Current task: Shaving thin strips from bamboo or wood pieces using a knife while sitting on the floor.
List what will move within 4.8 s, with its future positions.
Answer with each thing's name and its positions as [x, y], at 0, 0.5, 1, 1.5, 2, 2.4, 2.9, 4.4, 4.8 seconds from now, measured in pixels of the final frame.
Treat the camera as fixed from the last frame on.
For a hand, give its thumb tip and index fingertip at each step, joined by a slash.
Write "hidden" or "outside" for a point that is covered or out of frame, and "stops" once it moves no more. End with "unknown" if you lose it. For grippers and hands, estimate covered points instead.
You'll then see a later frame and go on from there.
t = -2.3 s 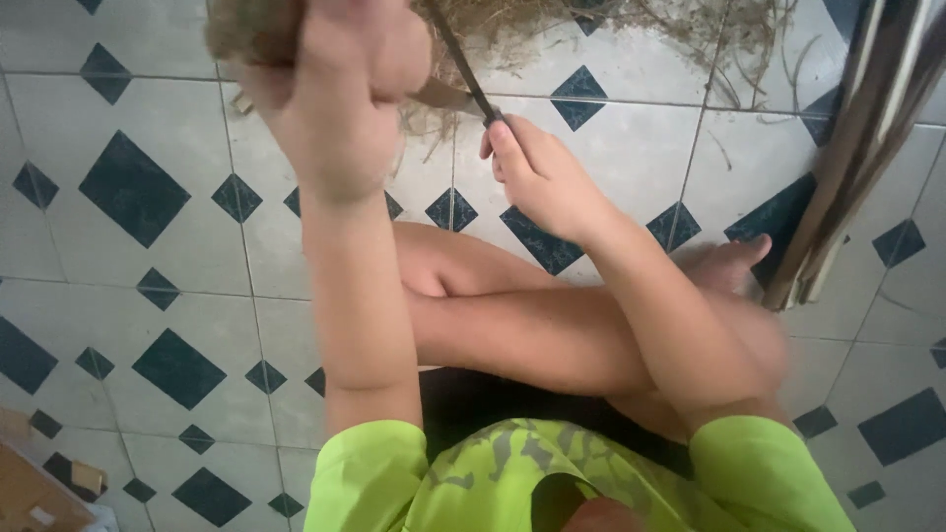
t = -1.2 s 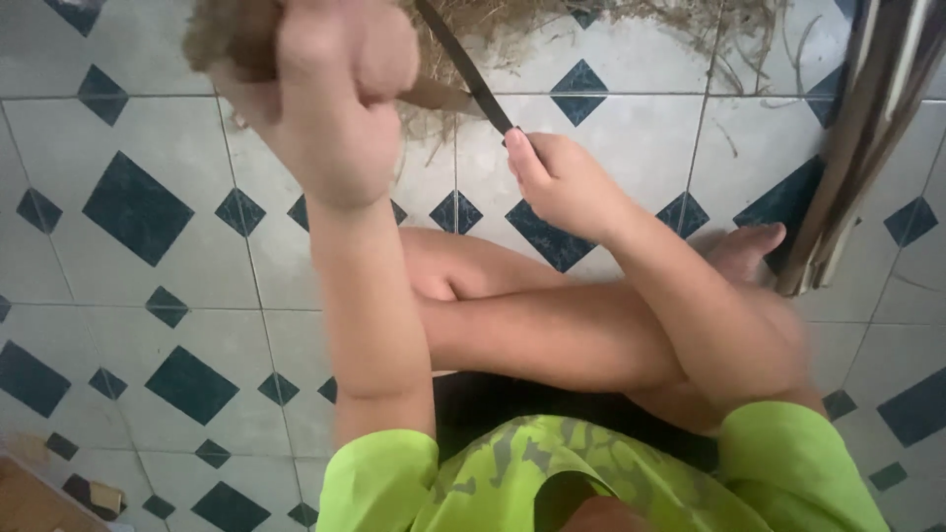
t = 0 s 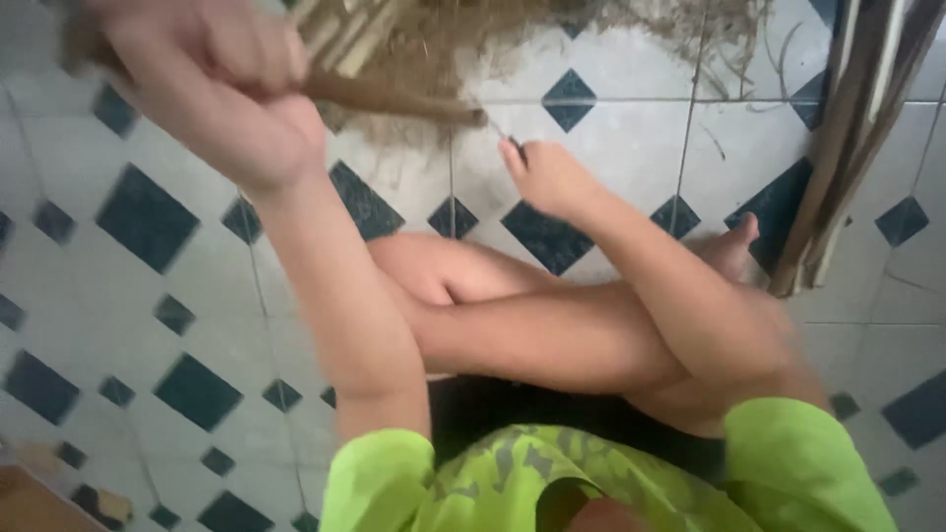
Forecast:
black-handled knife: [497, 129] [480, 95] [486, 83] [488, 97] [482, 96] [483, 97] [496, 96] [485, 109] [480, 106]
brown bamboo strip: [333, 87] [268, 79] [456, 88] [451, 83] [427, 70] [423, 74] hidden [438, 69] [440, 64]
left hand: [139, 18]/[231, 89] [241, 25]/[285, 103] [380, 15]/[385, 96] outside/[369, 82] outside/[318, 76] outside/[306, 46] unknown
right hand: [506, 149]/[529, 175] [501, 132]/[514, 165] [517, 105]/[499, 146] [520, 135]/[526, 179] [510, 129]/[515, 174] [512, 133]/[516, 166] [519, 130]/[526, 165] [502, 154]/[521, 172] [494, 171]/[514, 171]

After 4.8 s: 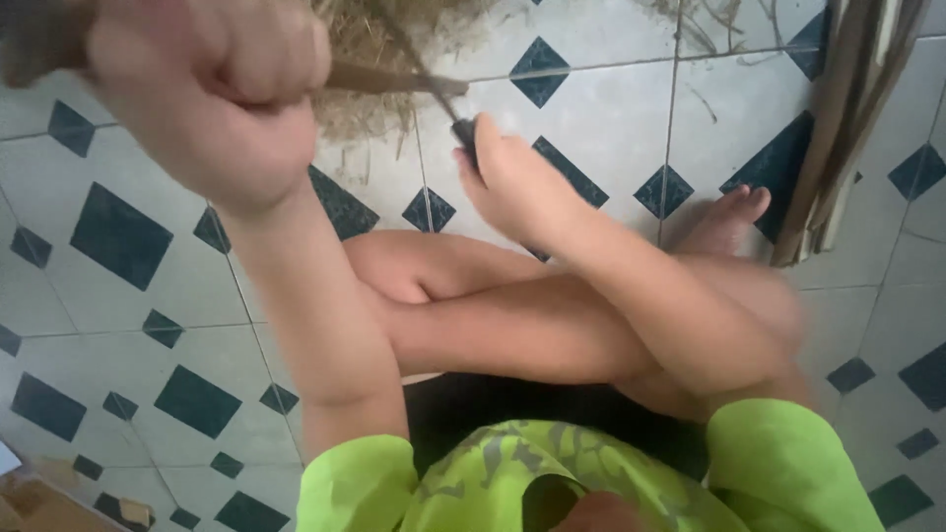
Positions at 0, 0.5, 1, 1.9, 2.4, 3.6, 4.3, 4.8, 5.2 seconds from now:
black-handled knife: [440, 98] [441, 104] [468, 104] [463, 91] [443, 87] [436, 83] [441, 74] [433, 85] [417, 80]
brown bamboo strip: [340, 75] [339, 79] [349, 82] [360, 76] [353, 82] [341, 80] [319, 53] [319, 49] [320, 61]
left hand: [152, 14]/[225, 108] [156, 1]/[221, 105] [192, 17]/[241, 106] [210, 11]/[252, 100] [174, 35]/[249, 105] [137, 2]/[254, 92] outside/[174, 41] outside [122, 27]/outside
right hand: [463, 165]/[486, 163] [466, 165]/[487, 160] [486, 162]/[508, 163] [477, 116]/[492, 151] [476, 117]/[484, 169] [473, 116]/[486, 170] [478, 103]/[498, 155] [465, 103]/[472, 168] [452, 118]/[471, 166]

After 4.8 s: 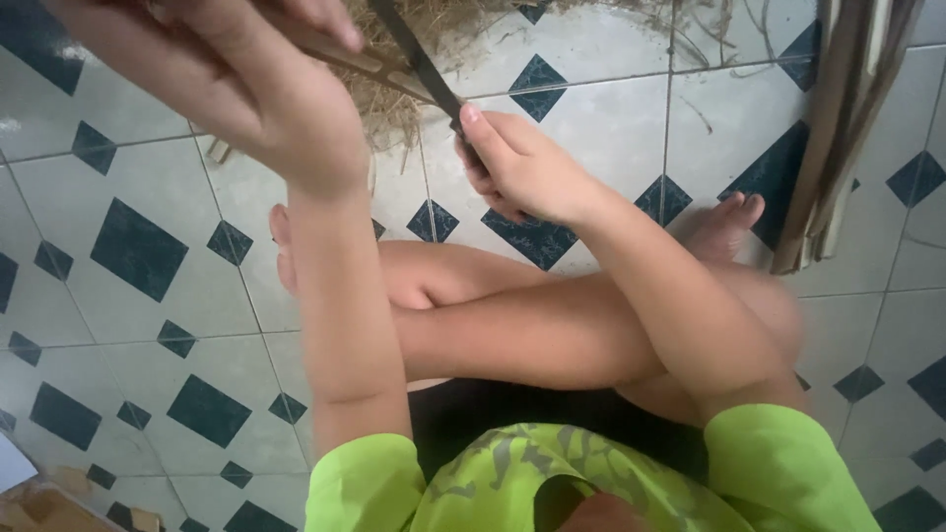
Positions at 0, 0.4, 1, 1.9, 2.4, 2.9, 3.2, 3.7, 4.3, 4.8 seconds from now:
black-handled knife: [438, 89] [422, 84] [424, 85] [424, 83] [417, 87] [432, 96] [435, 95] [446, 112] [413, 88] [441, 89]
brown bamboo strip: [328, 50] [329, 62] [344, 68] [318, 57] [318, 59] [312, 62] [309, 63] [313, 68] [330, 55] [349, 60]
left hand: outside [144, 29]/outside [155, 41]/outside [92, 10]/outside [99, 36]/outside unknown
right hand: [468, 106]/[474, 169] [455, 121]/[474, 168] [456, 112]/[469, 158] [453, 102]/[468, 163] [450, 111]/[465, 159] [450, 121]/[470, 171] [453, 119]/[473, 166] [471, 128]/[505, 166] [449, 112]/[446, 163] [462, 110]/[475, 148]

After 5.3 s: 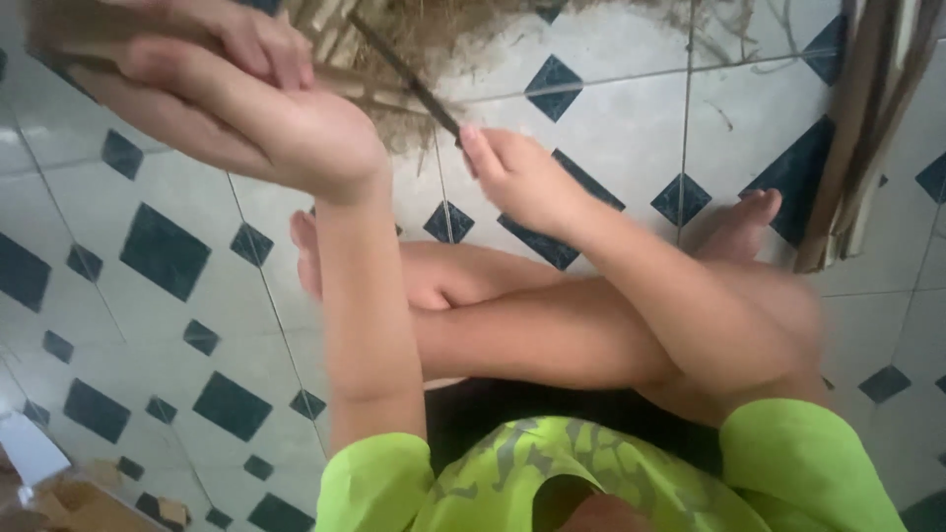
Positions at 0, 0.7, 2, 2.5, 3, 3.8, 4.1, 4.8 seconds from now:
black-handled knife: [429, 102] [442, 101] outside [526, 6] [530, 15] [566, 3] [555, 5] outside
brown bamboo strip: [325, 77] [313, 81] [468, 67] [481, 64] [471, 62] [481, 83] [483, 86] [509, 85]
left hand: [155, 85]/outside [129, 89]/[167, 29] [479, 71]/[463, 79] [490, 78]/[468, 105] [470, 96]/[462, 109] [473, 144]/[461, 99] [480, 138]/[474, 110] [502, 120]/[497, 116]
right hand: [471, 132]/[486, 175] [480, 138]/[492, 178] [556, 22]/outside [579, 34]/[590, 22] [570, 50]/[578, 46] [586, 46]/[581, 40] [583, 46]/[589, 47] outside

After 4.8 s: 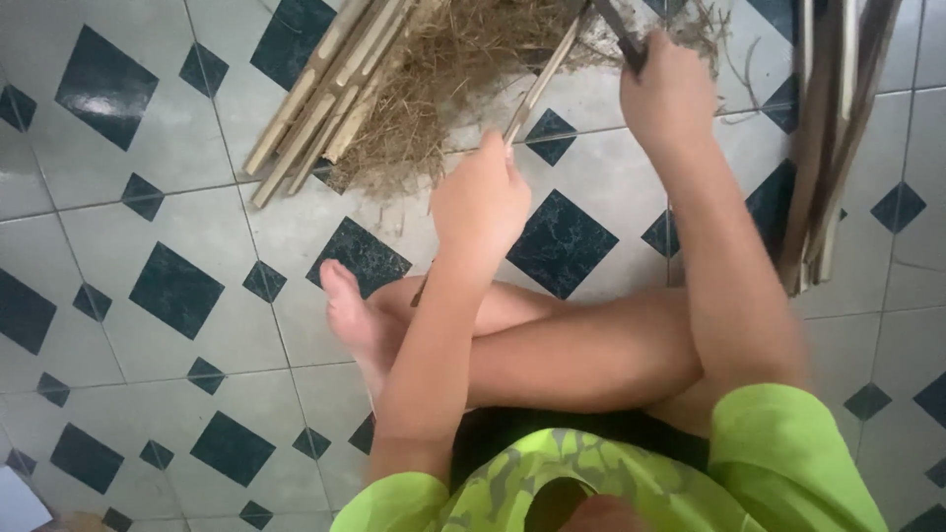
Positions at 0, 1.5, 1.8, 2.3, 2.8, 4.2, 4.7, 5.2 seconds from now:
black-handled knife: [615, 24] [506, 93] [484, 115] [504, 87] outside [448, 121] [424, 98] [460, 129]
brown bamboo strip: [511, 133] [612, 115] [607, 115] [599, 113] [530, 71] [381, 114] [389, 136] [367, 134]
pile of bamboo shavings: [436, 74] [524, 23] [517, 17] [514, 8] [530, 17] stops
left hand: [506, 161]/[501, 158] [603, 140]/[608, 131] [600, 135]/[608, 131] [594, 143]/[607, 137] [528, 100]/[531, 101] [366, 100]/[374, 55] [371, 150]/[428, 162] [331, 136]/[387, 132]
right hand: [626, 64]/[646, 61] [543, 129]/[555, 105] [515, 142]/[522, 115] [531, 113]/[531, 84] [688, 11]/[685, 12] [483, 167]/[477, 188] [474, 143]/[472, 182] [487, 162]/[494, 196]

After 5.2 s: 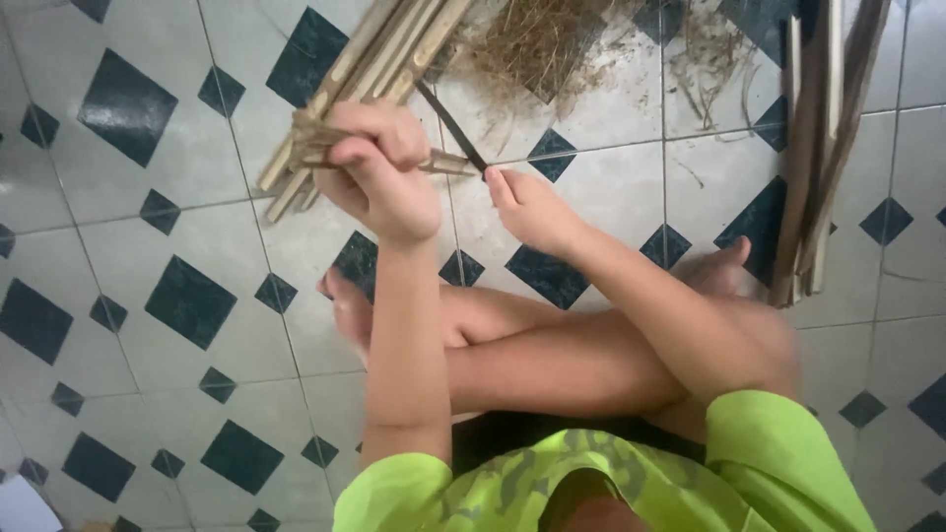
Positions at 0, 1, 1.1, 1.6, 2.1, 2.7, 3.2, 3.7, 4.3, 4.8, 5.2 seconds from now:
black-handled knife: [464, 143] [444, 166] [465, 160] [465, 167] [486, 162] [474, 155] [457, 171] [445, 160] [455, 163] [491, 168] [485, 169]
brown bamboo strip: [377, 154] [339, 154] [340, 153] [340, 151] [346, 151] [388, 179] [367, 181] [347, 180] [350, 174] [352, 175] [340, 174]
left hand: [344, 157]/[396, 151] [256, 162]/[328, 152] [255, 165]/[327, 154] [251, 163]/[324, 148] [266, 172]/[325, 136] [381, 157]/[394, 182] [308, 223]/[371, 175] [287, 218]/[354, 182] [282, 218]/[352, 175] [290, 216]/[356, 194] [300, 163]/[318, 164]
right hand: [490, 175]/[497, 207] [480, 197]/[491, 219] [486, 194]/[496, 213] [493, 198]/[499, 219] [509, 185]/[532, 205] [498, 180]/[516, 192] [485, 179]/[484, 180] [479, 178]/[491, 207] [478, 205]/[497, 211] [522, 196]/[540, 201] [509, 199]/[533, 200]

